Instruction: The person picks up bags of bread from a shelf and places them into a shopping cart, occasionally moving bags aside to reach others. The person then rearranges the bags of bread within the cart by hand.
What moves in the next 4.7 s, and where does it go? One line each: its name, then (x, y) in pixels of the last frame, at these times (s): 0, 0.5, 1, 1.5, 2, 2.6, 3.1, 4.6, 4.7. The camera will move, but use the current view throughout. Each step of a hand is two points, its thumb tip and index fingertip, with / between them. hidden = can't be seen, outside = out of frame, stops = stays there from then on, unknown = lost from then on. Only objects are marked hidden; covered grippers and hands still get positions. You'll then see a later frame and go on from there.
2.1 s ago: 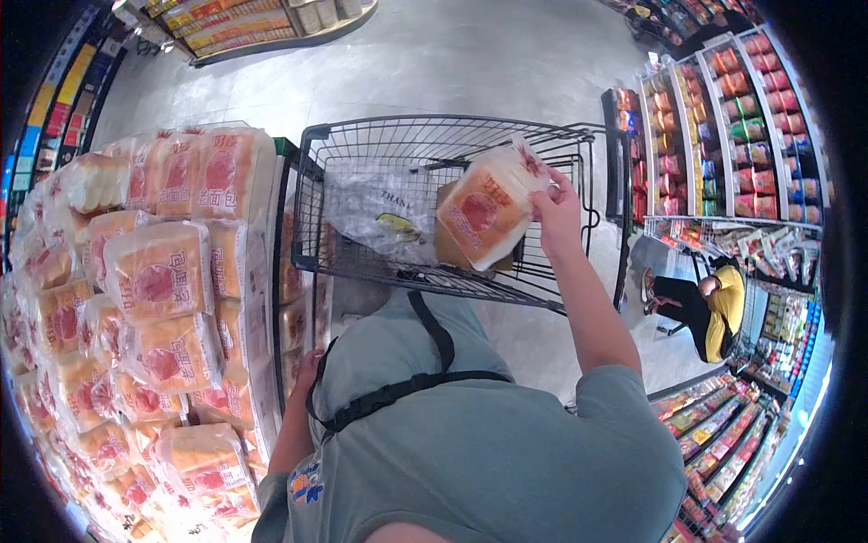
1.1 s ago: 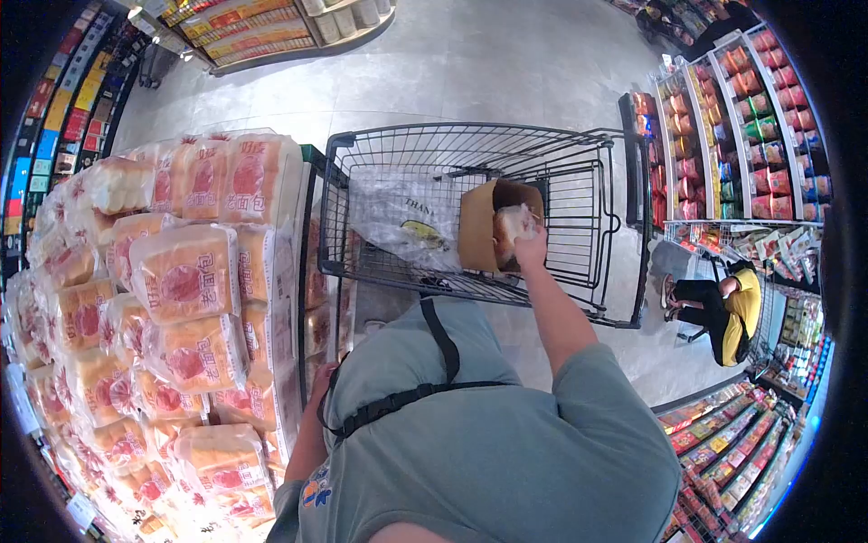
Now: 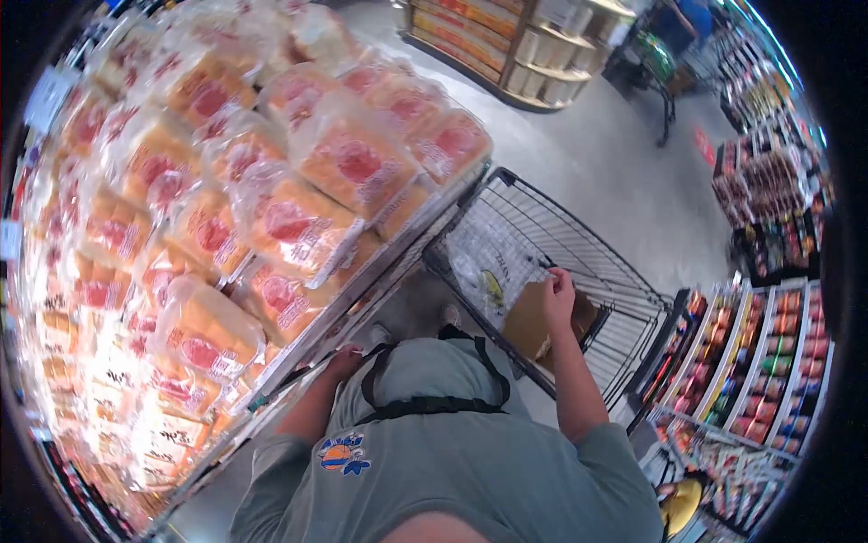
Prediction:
bread bag with red label: (298, 225) (298, 225) (311, 219) (320, 260) (535, 287) (504, 307) (521, 285) stops
left hand: (360, 357)/(360, 351) (345, 374)/(344, 367) (332, 381)/(332, 377) (330, 379)/(330, 371) (348, 367)/(348, 366) (355, 396)/(350, 389) (363, 406)/(352, 399) (345, 377)/(346, 371) (350, 374)/(351, 368)
right hand: (548, 282)/(550, 274) (306, 233)/(302, 211) (228, 214)/(223, 168) (273, 268)/(264, 216) (549, 283)/(588, 262) (534, 283)/(547, 268) (507, 251)/(511, 238) (401, 185)/(409, 162) (433, 192)/(440, 173)

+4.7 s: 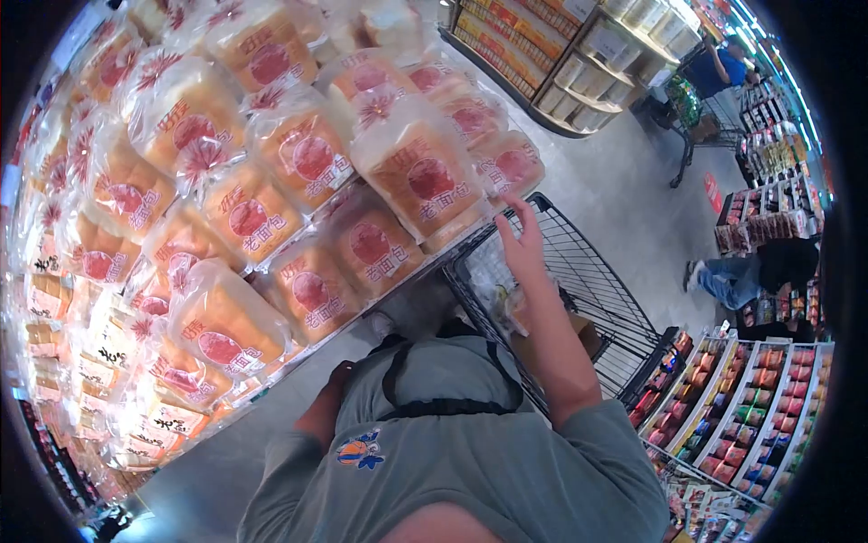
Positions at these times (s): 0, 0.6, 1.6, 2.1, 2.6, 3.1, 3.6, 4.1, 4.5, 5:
bread bag with red label: (422, 174) (425, 171) (587, 244) (525, 264) (522, 278) stops
left hand: (355, 372)/(355, 366) (373, 368)/(369, 365) (372, 357)/(370, 353) (376, 377)/(375, 370) (389, 373)/(385, 369) (374, 361)/(369, 357) (334, 366)/(332, 361) (345, 364)/(343, 360) (342, 369)/(341, 364) (335, 362)/(334, 356)
right hand: (498, 219)/(507, 200) (475, 176)/(489, 148) (597, 251)/(597, 260) (539, 275)/(541, 276) (522, 306)/(523, 300) (509, 272)/(503, 270) (505, 272)/(503, 266) (357, 248)/(355, 253) (398, 73)/(405, 74) (429, 72)/(433, 73)

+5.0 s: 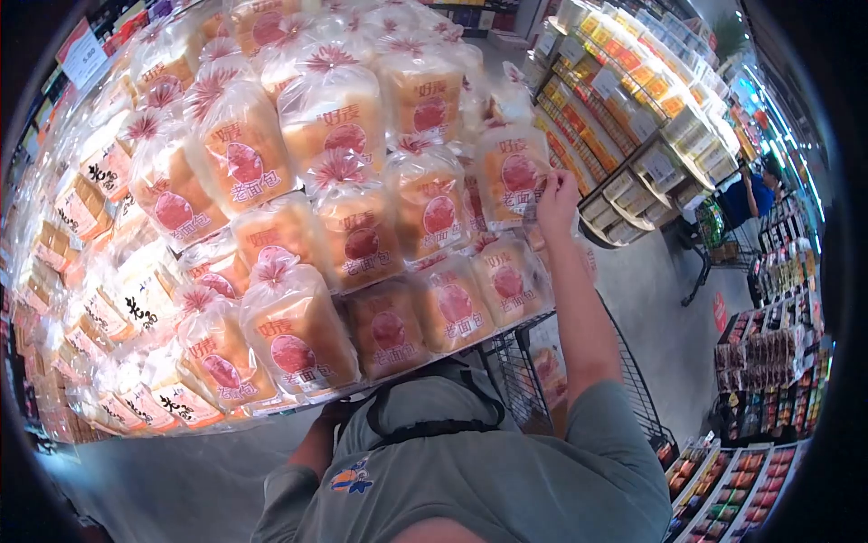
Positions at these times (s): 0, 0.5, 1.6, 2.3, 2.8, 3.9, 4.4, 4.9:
bread bag with red label: (515, 174) (618, 298) (562, 327) hidden hidden (557, 325) stops
bread bag with red label: (433, 208) (433, 208) (433, 208) (433, 208) (437, 212) (576, 371) (574, 372) (581, 375)
left hand: (356, 402)/(355, 396) (369, 407)/(370, 403) (409, 413)/(405, 411) (385, 408)/(385, 404) (381, 400)/(381, 397) (396, 396)/(394, 395) (406, 403)/(400, 400) (390, 408)/(388, 408)
right hand: (551, 177)/(552, 178) (652, 305)/(650, 305) (549, 337)/(551, 329) (493, 216)/(493, 195) (477, 204)/(476, 198) (594, 373)/(595, 375) (580, 365)/(582, 355) (490, 272)/(485, 272)

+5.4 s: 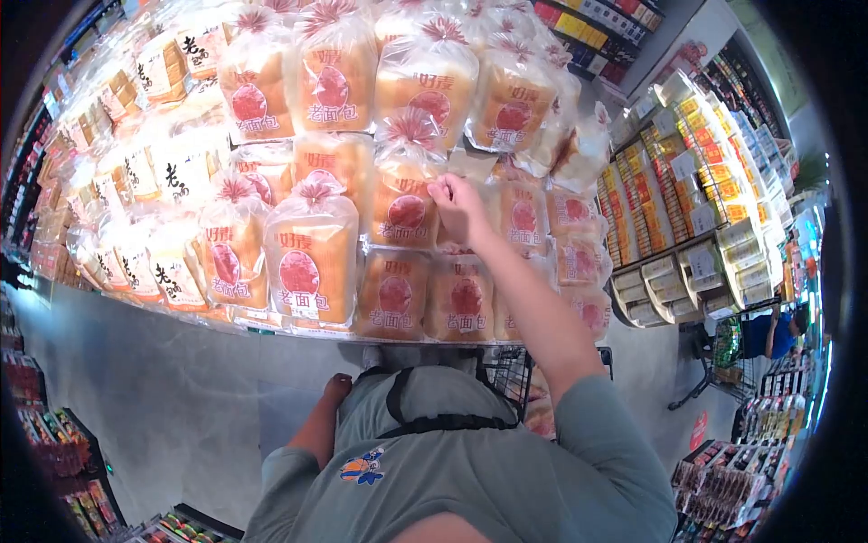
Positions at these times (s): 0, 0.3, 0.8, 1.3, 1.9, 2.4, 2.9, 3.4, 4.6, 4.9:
bread bag with red label: (406, 201) (456, 238) (617, 394) (565, 406) (547, 391) stops
bread bag with red label: (425, 92) (425, 92) (425, 92) (425, 92) (425, 92) (416, 203) (537, 274) (587, 433) (539, 454) (539, 454)
left hand: (349, 383)/(350, 379) (351, 379)/(356, 373) (382, 368)/(382, 364) (375, 370)/(373, 368) (388, 385)/(386, 380) (347, 405)/(347, 398) (334, 403)/(337, 402) (362, 380)/(366, 379) (388, 379)/(388, 377) (363, 368)/(365, 364)
right hand: (427, 190)/(438, 198) (496, 240)/(495, 247) (646, 403)/(641, 408) (582, 410)/(578, 411) (534, 341)/(530, 331) (440, 257)/(434, 238) (603, 266)/(619, 249) (610, 435)/(617, 430) (600, 371)/(605, 362) (548, 236)/(561, 216)

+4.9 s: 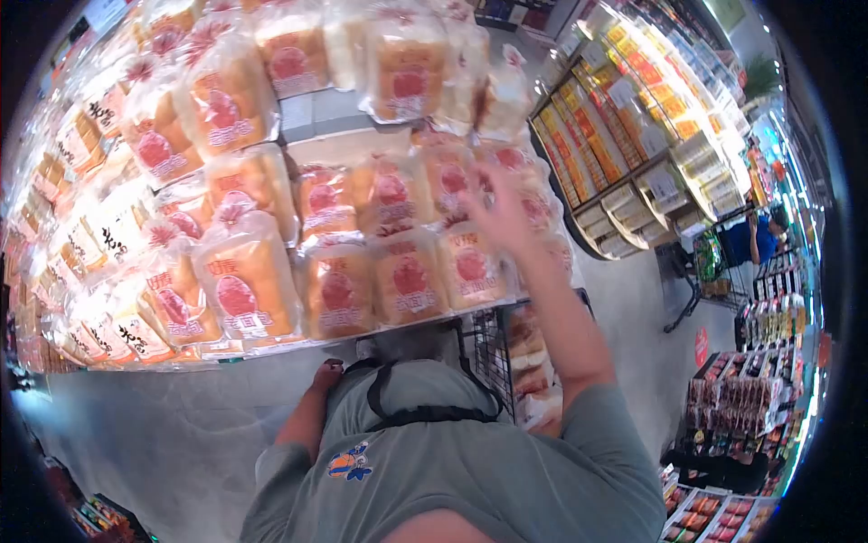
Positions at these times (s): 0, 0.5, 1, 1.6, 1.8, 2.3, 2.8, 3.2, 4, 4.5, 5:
bread bag with red label: (407, 72) (405, 72) (424, 118) (572, 364) (535, 373) stops
bread bag with red label: (472, 266) (472, 266) (472, 266) (472, 266) (472, 266) (472, 266) (472, 266) (472, 266) (475, 266) (610, 311) (581, 326)
left hand: (340, 369)/(341, 364) (312, 406)/(315, 404) (328, 375)/(328, 371) (354, 370)/(356, 367) (370, 367)/(369, 362) (377, 379)/(375, 376) (368, 380)/(367, 379) (364, 380)/(364, 380) (335, 378)/(337, 375) (346, 370)/(348, 367) (362, 379)/(364, 377)
right hand: (470, 193)/(480, 169) (426, 62)/(443, 71) (469, 112)/(471, 114) (590, 369)/(586, 375) (548, 385)/(549, 390) (524, 380)/(528, 375) (494, 383)/(496, 372) (483, 358)/(480, 349) (510, 239)/(511, 236) (654, 329)/(652, 329) (598, 340)/(594, 337)

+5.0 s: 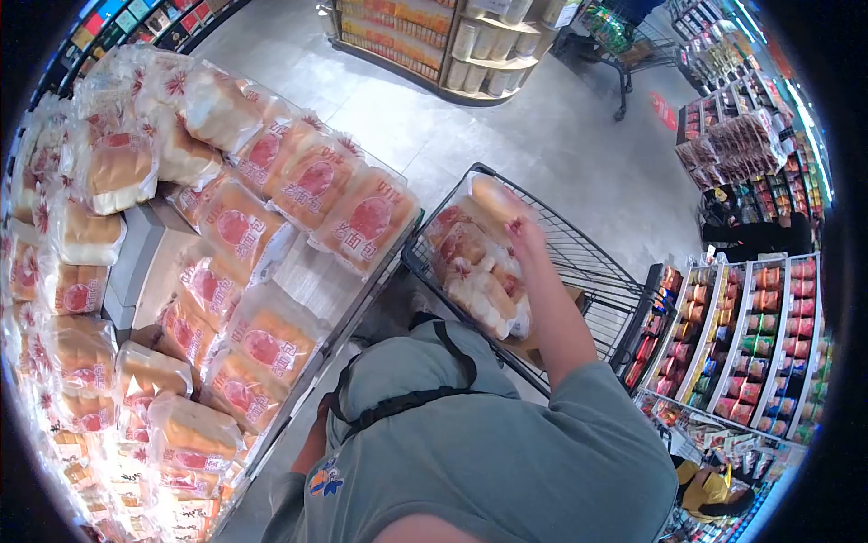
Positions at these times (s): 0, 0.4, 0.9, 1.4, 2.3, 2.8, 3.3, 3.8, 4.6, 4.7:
bread bag with red label: (273, 338) (273, 338) (273, 338) (268, 346) (542, 286) (552, 269) stops
left hand: (351, 398)/(352, 394) (349, 399)/(348, 394) (342, 404)/(343, 401) (340, 406)/(346, 403) (358, 364)/(357, 363) (359, 375)/(355, 374) unknown
right hand: (521, 216)/(516, 216) (484, 235)/(485, 232) (276, 336)/(282, 326) (260, 343)/(261, 336) (553, 291)/(547, 295) (560, 257)/(556, 260) (428, 324)/(427, 317) (308, 393)/(309, 384) (220, 372)/(227, 367) (221, 385)/(227, 380)

